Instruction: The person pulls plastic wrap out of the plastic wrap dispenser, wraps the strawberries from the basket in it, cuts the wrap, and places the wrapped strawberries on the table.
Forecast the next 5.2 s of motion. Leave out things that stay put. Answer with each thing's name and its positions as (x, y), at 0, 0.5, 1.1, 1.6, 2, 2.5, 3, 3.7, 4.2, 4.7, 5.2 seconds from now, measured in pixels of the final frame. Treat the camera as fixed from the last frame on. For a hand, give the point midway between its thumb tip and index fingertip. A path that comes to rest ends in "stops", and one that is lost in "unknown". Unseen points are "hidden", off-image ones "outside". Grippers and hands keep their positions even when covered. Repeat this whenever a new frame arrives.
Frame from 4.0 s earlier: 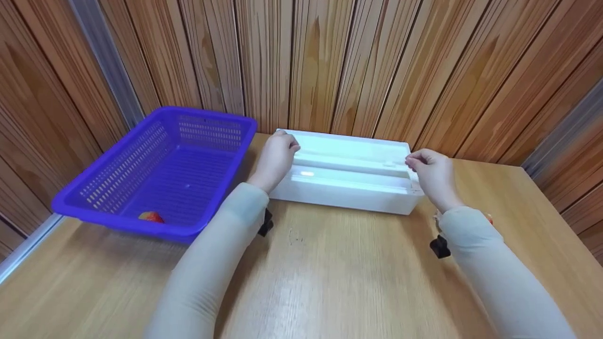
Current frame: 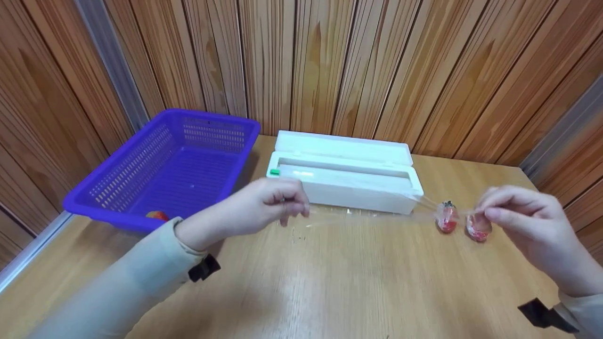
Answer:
clear plastic wrap sheet: hidden (358, 236) (350, 249) (347, 253) (347, 255) stops

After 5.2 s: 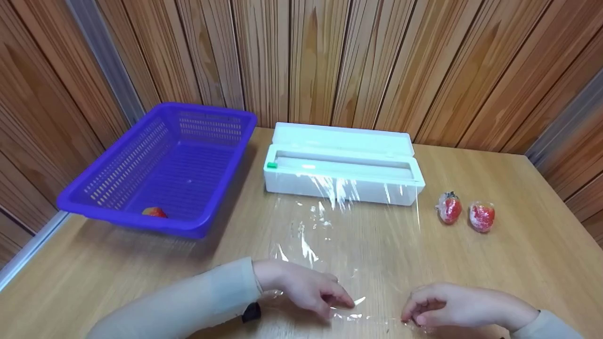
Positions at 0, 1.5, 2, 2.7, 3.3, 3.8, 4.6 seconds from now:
red strawberry: (154, 213) (154, 213) (154, 213) (154, 213) hidden hidden (273, 202)
left hand: (346, 313) (326, 315) (274, 245) (181, 191) (191, 220) (183, 218) (287, 204)
right hand: (418, 319) (352, 307) stops

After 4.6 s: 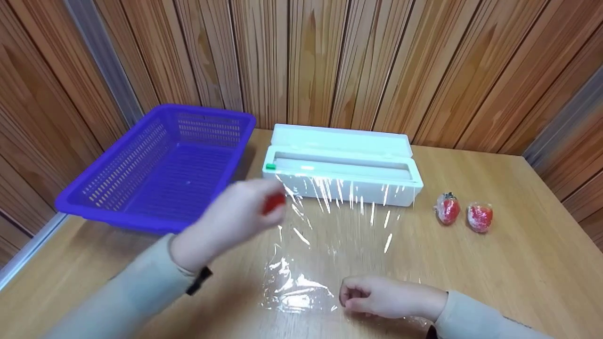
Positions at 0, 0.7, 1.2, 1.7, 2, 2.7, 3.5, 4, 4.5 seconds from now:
red strawberry: (272, 202) (356, 260) (356, 278) (355, 278) (355, 276) (350, 274) (350, 272) stops
clear plastic wrap sheet: (342, 252) (345, 234) (345, 238) (344, 237) (345, 236) (344, 230) (344, 229) stops
left hand: (286, 204) (360, 265) (358, 276) (354, 280) (354, 278) (353, 277) (350, 271) (350, 268) (356, 263)
right hand: (350, 309) (345, 318) (347, 322) (361, 304) (362, 294) unknown

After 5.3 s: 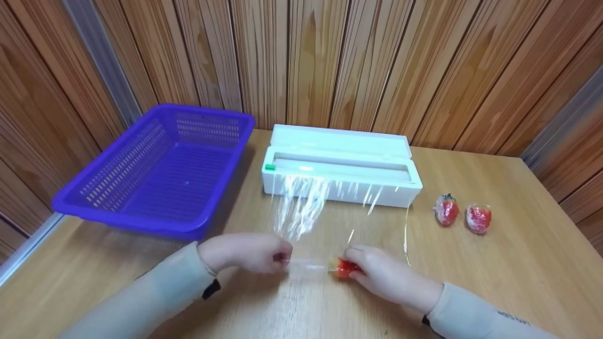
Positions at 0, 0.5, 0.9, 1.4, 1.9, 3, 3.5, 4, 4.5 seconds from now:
red strawberry: (343, 268) (341, 266) (341, 266) (343, 264) (346, 262) (343, 250) (342, 245) (344, 242) (345, 231)
clear plastic wrap sheet: (339, 231) (338, 229) (338, 228) (340, 220) (341, 221) (341, 215) (342, 215) (341, 212) (341, 206)
left hand: (287, 269) (273, 254) (278, 229) (345, 260) (351, 262) (347, 241) (342, 237) (347, 238) (346, 233)
right hand: (349, 271) (347, 267) (349, 267) (349, 266) (350, 263) (348, 248) (349, 247) (349, 244) (349, 234)

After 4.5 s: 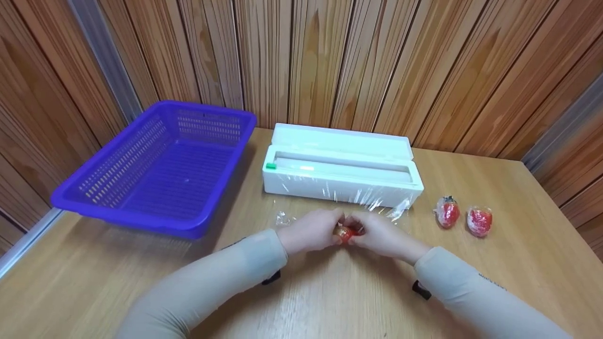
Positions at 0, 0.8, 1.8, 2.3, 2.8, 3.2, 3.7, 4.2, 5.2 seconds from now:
red strawberry: (345, 232) (346, 225) (342, 221) (342, 220) (343, 220) (342, 220) (343, 218) (344, 220) hidden
clear plastic wrap sheet: (342, 206) (344, 209) (340, 205) (332, 212) (331, 212) (332, 213) (331, 212) (316, 211) (316, 211)
left hand: (346, 233) (342, 227) (337, 222) (300, 217) (275, 214) (291, 168) (289, 167) stops
right hand: (349, 235) (376, 234) (347, 225) (347, 223) (348, 223) (348, 222) (346, 219) (342, 198) (282, 172)

